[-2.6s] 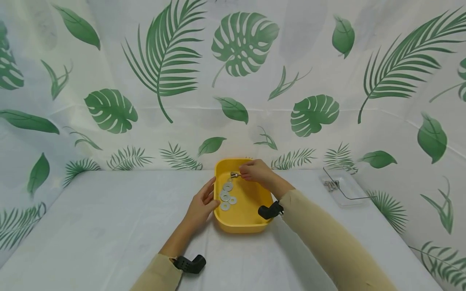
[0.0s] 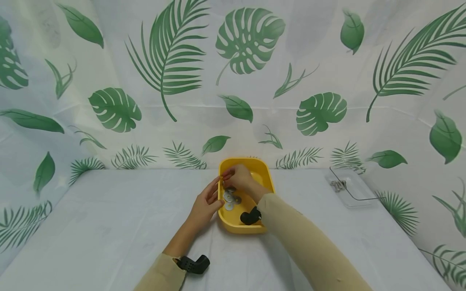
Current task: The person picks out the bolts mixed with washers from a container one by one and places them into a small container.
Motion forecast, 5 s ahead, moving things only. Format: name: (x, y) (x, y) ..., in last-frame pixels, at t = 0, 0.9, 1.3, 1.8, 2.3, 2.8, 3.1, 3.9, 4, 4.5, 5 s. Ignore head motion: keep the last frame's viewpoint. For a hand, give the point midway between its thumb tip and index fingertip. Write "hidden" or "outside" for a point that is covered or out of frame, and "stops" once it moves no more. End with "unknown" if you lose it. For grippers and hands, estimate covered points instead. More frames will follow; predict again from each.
short thick silver bolt: hidden hidden (229, 176) (239, 177) (249, 179) (262, 180) (272, 179) (301, 175) (306, 174) (322, 174) (337, 173)
right hand: (231, 180) (232, 177) (236, 177) (245, 178) (255, 180) (269, 182) (279, 180) (307, 176) (312, 175) (328, 174) (342, 173)

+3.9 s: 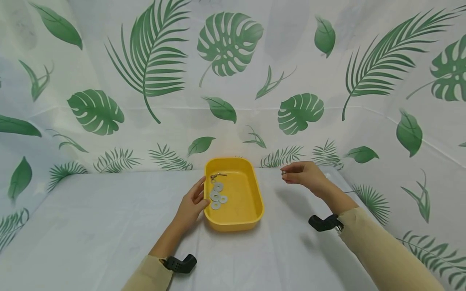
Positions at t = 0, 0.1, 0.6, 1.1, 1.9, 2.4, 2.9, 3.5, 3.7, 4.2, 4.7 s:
short thick silver bolt: (283, 172) (288, 171) (303, 170) (317, 169) (329, 171) (330, 174) (328, 177) stops
right hand: (289, 173) (293, 172) (308, 170) (321, 169) (336, 171) (336, 174) stops

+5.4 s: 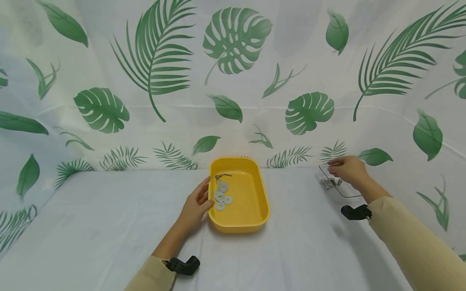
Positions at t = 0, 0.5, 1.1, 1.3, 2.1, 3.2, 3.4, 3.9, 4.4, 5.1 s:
right hand: (335, 166) (304, 163) (273, 162) (265, 163) (238, 171) (228, 173) (226, 173) (221, 174) (222, 175) (229, 173)

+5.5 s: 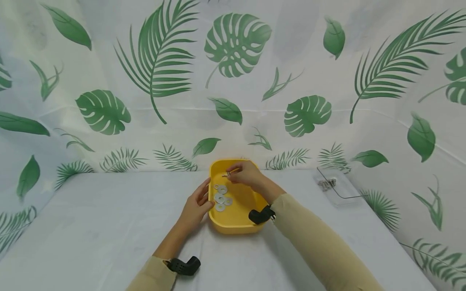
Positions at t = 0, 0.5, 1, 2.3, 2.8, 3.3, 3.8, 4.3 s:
silver hex bolt: (229, 173) (237, 173) (255, 172) (323, 172) (334, 174) (341, 178) (340, 180) hidden
right hand: (235, 174) (243, 173) (262, 172) (327, 171) (340, 174) (348, 177) (348, 179) unknown

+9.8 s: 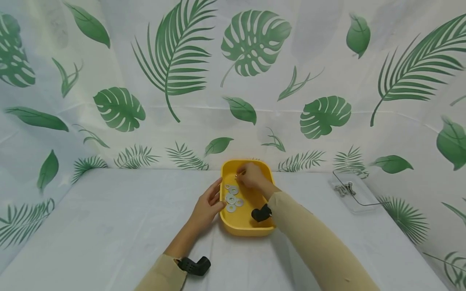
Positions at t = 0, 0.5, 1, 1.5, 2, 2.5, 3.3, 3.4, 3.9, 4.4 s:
thin dark bolt: (237, 175) (238, 173) (245, 170) (263, 167) (284, 168) (313, 170) (345, 173) (348, 174) (356, 179) (358, 185)
right hand: (245, 175) (246, 175) (252, 171) (269, 169) (291, 169) (318, 170) (350, 172) (354, 174) (364, 179) (366, 186)

